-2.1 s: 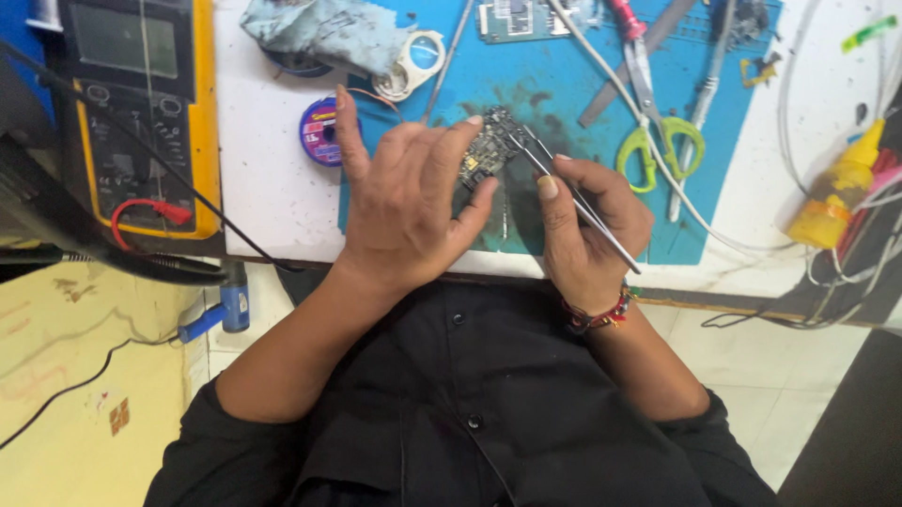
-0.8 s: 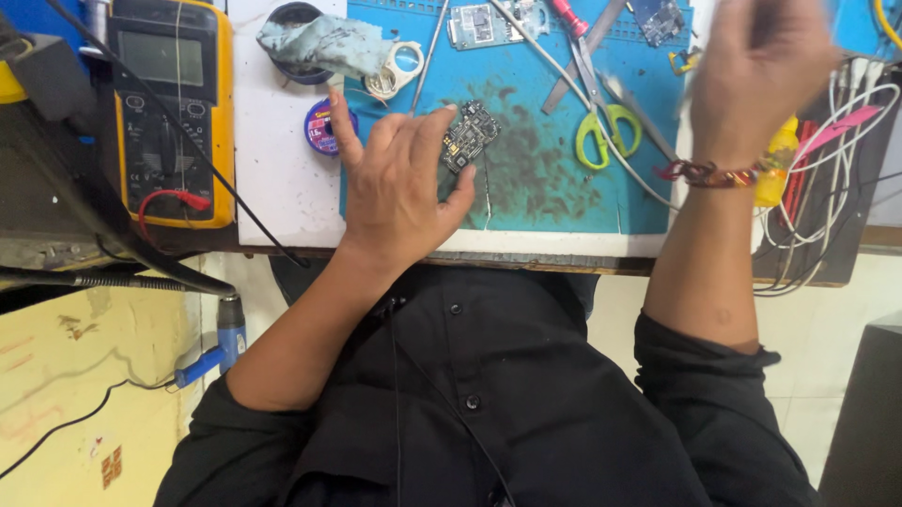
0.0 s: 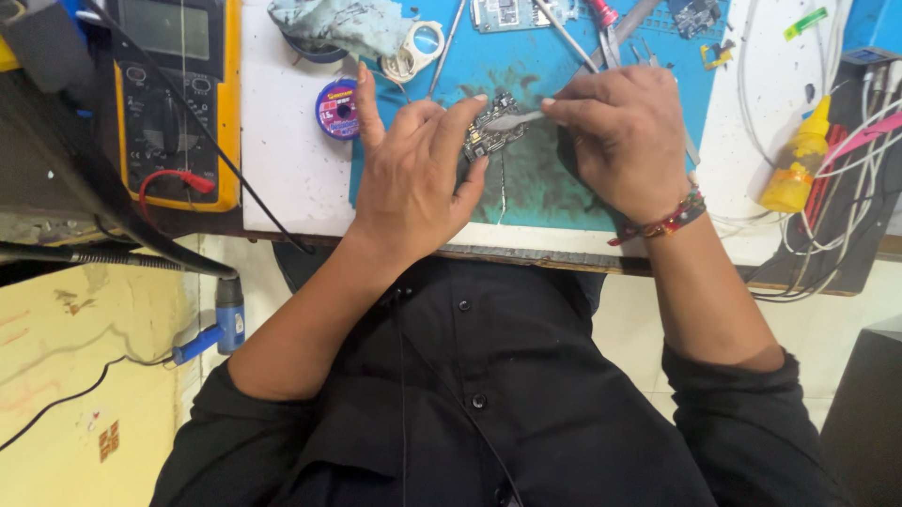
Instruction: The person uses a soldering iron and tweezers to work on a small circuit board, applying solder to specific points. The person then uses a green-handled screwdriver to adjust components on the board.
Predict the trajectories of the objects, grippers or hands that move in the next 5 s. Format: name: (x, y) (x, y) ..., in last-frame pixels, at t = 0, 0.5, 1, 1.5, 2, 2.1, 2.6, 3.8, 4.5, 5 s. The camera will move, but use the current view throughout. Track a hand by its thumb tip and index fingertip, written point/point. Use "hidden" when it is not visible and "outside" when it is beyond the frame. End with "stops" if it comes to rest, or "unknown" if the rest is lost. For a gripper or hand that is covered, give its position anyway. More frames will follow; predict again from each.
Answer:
grey cleaning brush: (543, 114) (577, 81) (545, 102) (536, 109) (520, 134) (542, 116) (587, 133) (511, 143) stops
left hand: (484, 158)/(479, 99) (487, 157)/(481, 91) (490, 162)/(482, 98) (490, 162)/(482, 99) (491, 162)/(481, 102) (491, 160)/(480, 101) (496, 166)/(478, 102) (502, 174)/(479, 134) (502, 171)/(479, 129) (501, 169)/(480, 126)
right hand: (575, 126)/(546, 118) (576, 124)/(539, 114) (568, 119)/(538, 114) (569, 125)/(536, 114) (577, 137)/(544, 119) (578, 127)/(541, 111) (594, 148)/(592, 130) (544, 182)/(520, 150) (533, 172)/(513, 142) (534, 184)/(517, 156)

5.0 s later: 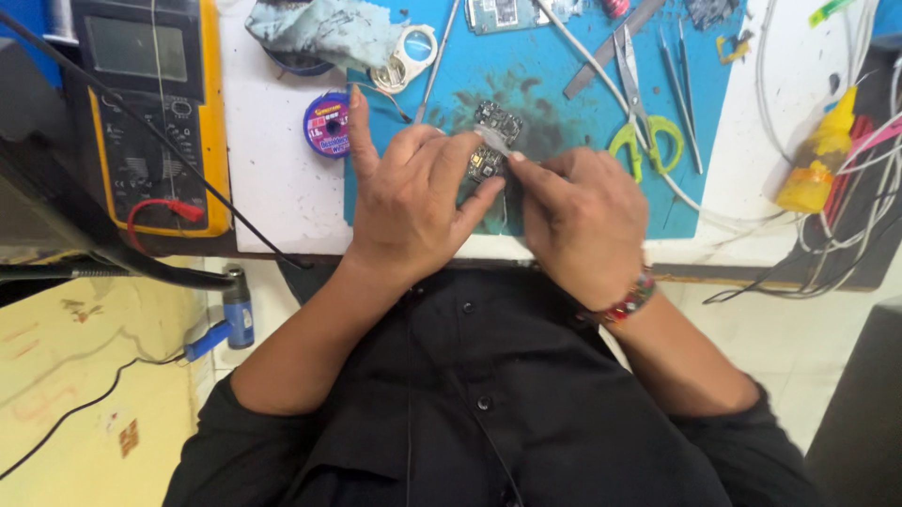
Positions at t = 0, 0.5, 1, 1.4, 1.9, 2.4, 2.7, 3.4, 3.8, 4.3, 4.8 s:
metal tweezers: (684, 97) (684, 97) (684, 97) (684, 97) (684, 97) (684, 97) (684, 97) (706, 179) (601, 209) (653, 191) (575, 196)
grey cleaning brush: (512, 155) (501, 144) (491, 137) (505, 153) (506, 154) (678, 24) (732, 35) stops
left hand: (496, 178)/(472, 134) (497, 180)/(474, 130) (488, 178)/(469, 123) (492, 176)/(468, 128) (492, 180)/(469, 130) (490, 179)/(470, 127) (493, 180)/(469, 124) (508, 197)/(491, 140) (511, 233)/(495, 215) (507, 214)/(495, 207) (504, 219)/(487, 202)
right hand: (531, 192)/(513, 164) (528, 189)/(507, 157) (519, 185)/(501, 153) (520, 186)/(499, 151) (516, 185)/(499, 153) (702, 81)/(686, 53) (690, 103)/(706, 89) (661, 154)/(674, 151) (588, 219)/(603, 200) (644, 175)/(648, 170) (571, 191)/(570, 185)

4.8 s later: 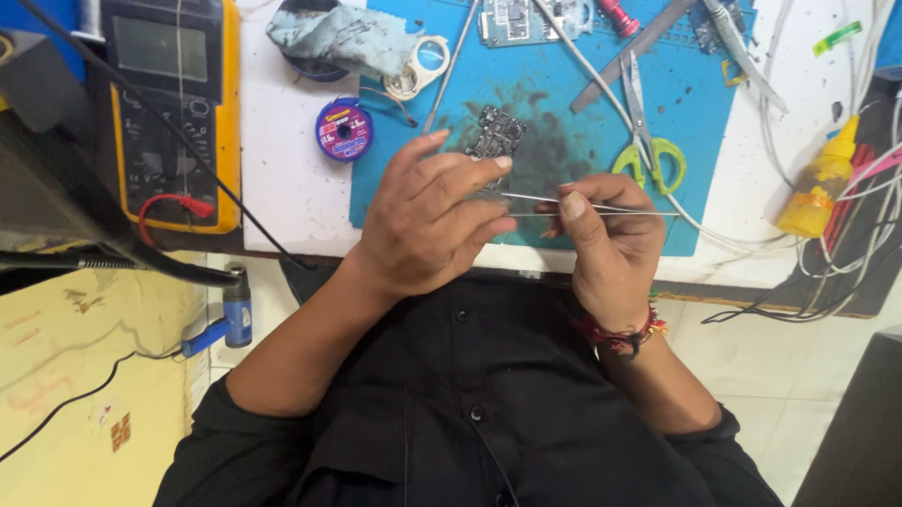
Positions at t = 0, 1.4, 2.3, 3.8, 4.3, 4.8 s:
metal tweezers: (585, 208) (564, 193) (563, 192) (595, 178) (585, 177) (569, 197)
left hand: (511, 226)/(496, 209) (494, 186)/(471, 138) (498, 185)/(474, 135) (479, 194)/(493, 112) (504, 192)/(480, 109) (504, 187)/(477, 104)
right hand: (578, 202)/(577, 196) (532, 174)/(537, 162) (530, 173)/(536, 162) (570, 164)/(580, 149) (559, 167)/(568, 148) (532, 180)/(540, 164)

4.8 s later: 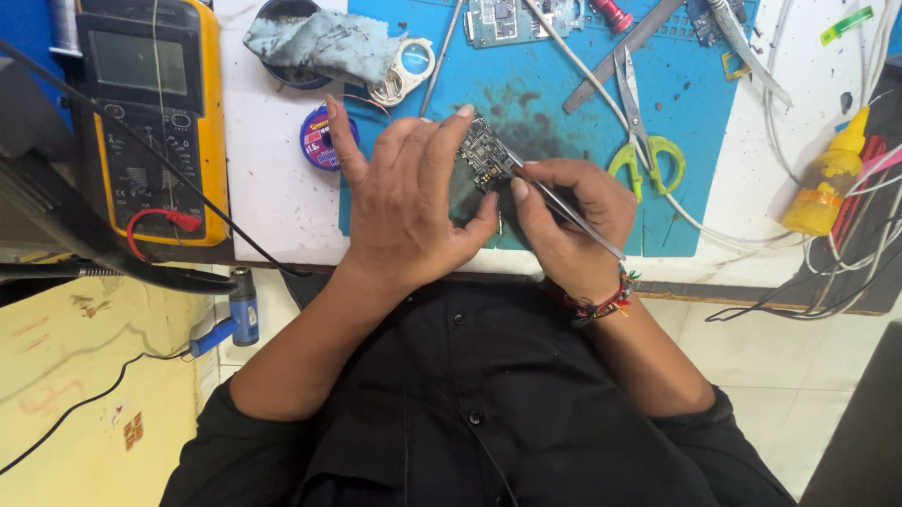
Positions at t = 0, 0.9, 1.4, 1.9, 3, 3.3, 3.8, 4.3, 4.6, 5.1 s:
metal tweezers: (560, 201) (551, 201) (549, 199) (548, 201) (551, 200) (554, 201) (555, 202) (554, 203) (556, 199) (545, 233)
left hand: (495, 191)/(462, 108) (493, 191)/(463, 111) (492, 191)/(462, 109) (491, 190)/(463, 111) (492, 189)/(463, 109) (492, 190)/(463, 110) (492, 191)/(462, 109) (492, 191)/(462, 109) (493, 191)/(463, 109) (489, 193)/(513, 159)
right hand: (523, 184)/(531, 167) (516, 183)/(524, 168) (515, 183)/(524, 167) (514, 183)/(523, 166) (516, 182)/(524, 167) (517, 181)/(527, 168) (520, 182)/(530, 171) (520, 182)/(529, 171) (525, 178)/(534, 166) (503, 204)/(530, 189)

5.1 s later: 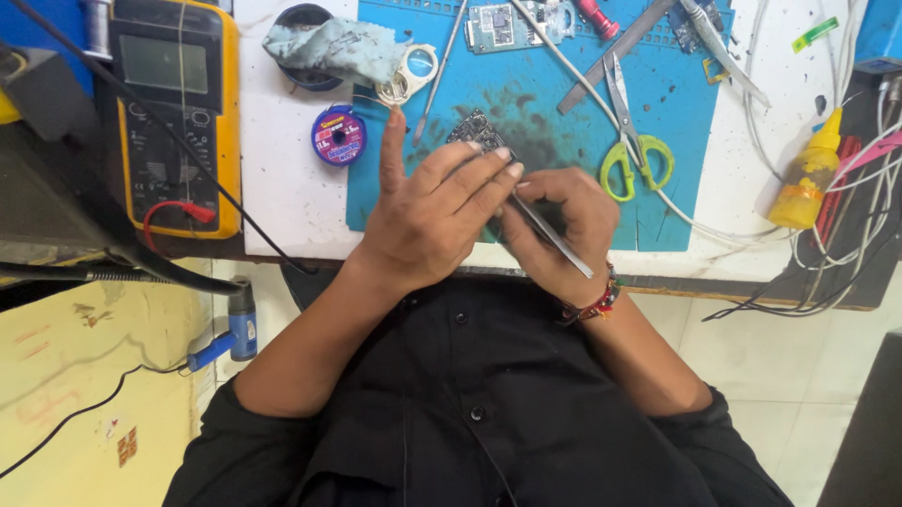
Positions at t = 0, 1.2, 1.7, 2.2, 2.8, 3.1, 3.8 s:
metal tweezers: (543, 228) (385, 164) (348, 186) (376, 185) (411, 175) (412, 172) (423, 175)
green-handled soldering iron: hidden hidden (544, 156) (534, 124) (571, 224) stops
left hand: (489, 191)/(511, 158) (435, 161)/(428, 141) (414, 159)/(402, 145) (436, 165)/(423, 152) (459, 167)/(445, 160) (462, 166)/(446, 158) (467, 168)/(452, 157)
right hand: (502, 202)/(527, 186) (852, 147)/(864, 130) (495, 204)/(517, 142) (492, 179)/(517, 116) (560, 217)/(567, 203) (554, 217)/(567, 208) (551, 212)/(560, 205)

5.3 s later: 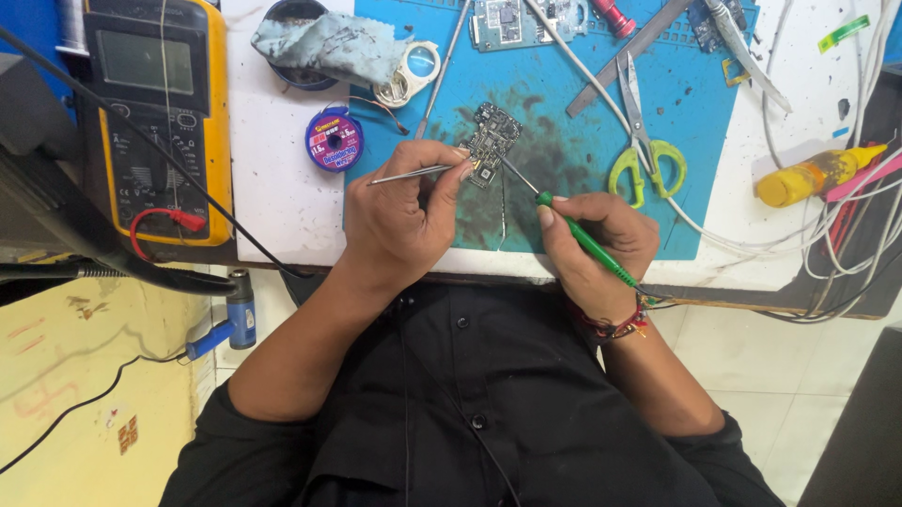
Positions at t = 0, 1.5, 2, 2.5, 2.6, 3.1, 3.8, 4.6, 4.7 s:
small black circuit board: (488, 144) (488, 143) (489, 143) (490, 142) (489, 143) (490, 143) (494, 143) (473, 149) (471, 159)
metal tweezers: (419, 172) (420, 174) (421, 174) (422, 172) (422, 173) (421, 175) (376, 189) (360, 167) (372, 161)
green-handled soldering iron: (567, 220) (566, 223) (566, 220) (566, 220) (567, 218) (567, 221) (553, 161) (527, 140) (556, 147)
left hand: (466, 166)/(451, 155) (467, 165)/(451, 154) (466, 165)/(451, 154) (467, 166)/(451, 156) (467, 166)/(452, 156) (468, 166)/(452, 156) (433, 169)/(408, 162) (421, 154)/(399, 142) (432, 153)/(417, 143)
right hand: (549, 210)/(560, 205) (549, 211)/(557, 206) (549, 210)/(557, 205) (549, 209)/(558, 202) (550, 209)/(558, 202) (551, 210)/(562, 204) (541, 186)/(533, 132) (488, 166)/(516, 99) (533, 171)/(549, 105)

